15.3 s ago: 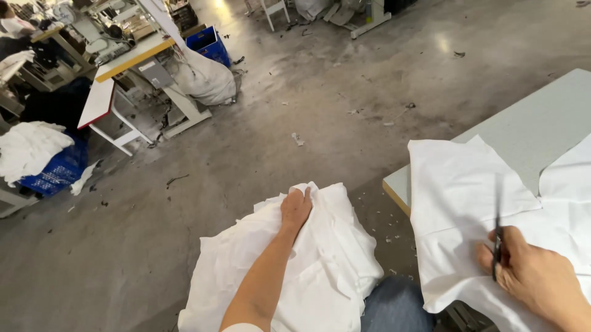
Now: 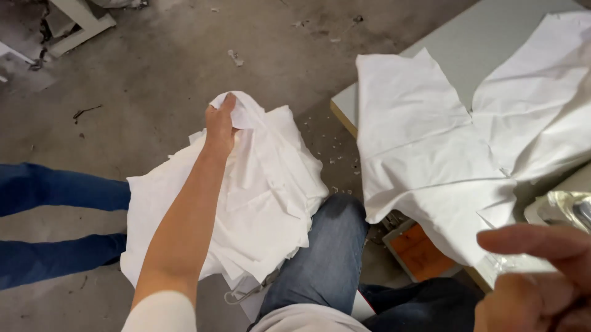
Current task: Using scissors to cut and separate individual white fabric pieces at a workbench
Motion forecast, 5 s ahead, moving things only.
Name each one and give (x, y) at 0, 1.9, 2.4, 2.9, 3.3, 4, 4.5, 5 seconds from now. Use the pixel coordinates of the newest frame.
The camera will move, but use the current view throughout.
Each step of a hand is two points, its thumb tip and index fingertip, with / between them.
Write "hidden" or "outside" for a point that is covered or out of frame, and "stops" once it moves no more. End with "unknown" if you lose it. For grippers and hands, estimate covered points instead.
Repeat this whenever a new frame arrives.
black metal scissors: hidden (323, 149) (298, 127) (300, 206) (288, 224) (290, 223) (408, 238) (405, 226)
white fabric piece: (263, 157) (225, 170) (150, 137) (222, 191) (227, 199) (221, 205) (207, 199) (207, 199)
white fabric piece: (425, 143) (425, 143) (425, 143) (425, 143) (425, 143) (425, 143) (425, 143) (352, 169)
left hand: (232, 98)/(228, 104) (156, 142)/(159, 140) (62, 132)/(63, 111) (188, 200)/(181, 191) (196, 206)/(181, 190) (177, 219)/(155, 208) (306, 201)/(303, 190) (374, 207)/(390, 208)
right hand: (550, 302)/(487, 223) (300, 173)/(312, 161) (253, 131)/(271, 121) (284, 219)/(294, 211) (284, 238)/(288, 231) (286, 238)/(286, 233) (399, 244)/(411, 226) (412, 254)/(414, 245)

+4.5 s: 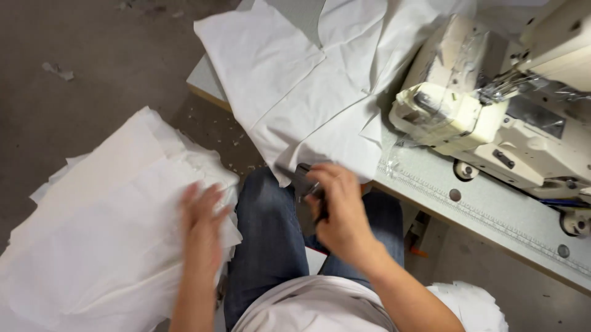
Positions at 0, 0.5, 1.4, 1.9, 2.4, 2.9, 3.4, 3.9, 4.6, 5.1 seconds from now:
black metal scissors: (312, 187) (311, 174) (297, 253) (252, 236) (252, 235) (246, 233) (267, 240) (239, 165) (161, 298) (357, 151)
white fabric piece: (286, 88) (261, 116) (184, 215) (165, 229) (167, 226) (168, 232) (151, 249) (32, 205) (103, 250) (145, 235)
left hand: (207, 200)/(199, 190) (275, 173)/(290, 166) (146, 258)/(139, 248) (132, 294)/(118, 275) (137, 292)/(126, 275) (138, 295)/(130, 279) (188, 249)/(194, 234) outside (41, 291)/(2, 309) (324, 194)/(302, 178)
right hand: (308, 196)/(309, 176) (327, 196)/(325, 187) (312, 278)/(277, 236) (270, 265)/(236, 226) (269, 267)/(237, 228) (261, 269)/(234, 229) (250, 286)/(255, 246) (199, 195)/(204, 179) (202, 291)/(184, 289) (361, 182)/(369, 157)

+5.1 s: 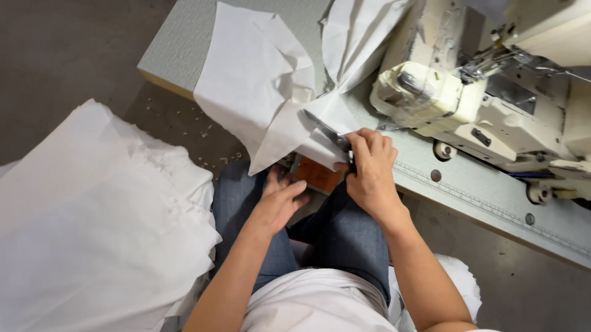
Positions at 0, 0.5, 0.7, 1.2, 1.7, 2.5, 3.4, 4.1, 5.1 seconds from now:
black metal scissors: (332, 136) (303, 195) (280, 211) (299, 224) (242, 263) (246, 211) (260, 214) (116, 294) (298, 166)
white fabric piece: (263, 88) (250, 130) (230, 158) (257, 200) (144, 220) (136, 228) (173, 214) (63, 212) (84, 241)
left hand: (301, 182)/(276, 166) (221, 187)/(223, 165) (210, 212)/(211, 203) (217, 218)/(222, 195) (76, 255)/(77, 243) (88, 273)/(95, 257) (158, 217)/(161, 209) outside (153, 237)/(165, 235)
right hand: (338, 167)/(346, 141) (301, 210)/(310, 205) (284, 220)/(282, 207) (300, 236)/(295, 222) (258, 297)/(237, 254) (261, 246)/(234, 198) (246, 241)/(248, 218) (173, 290)/(138, 282) (308, 187)/(308, 163)

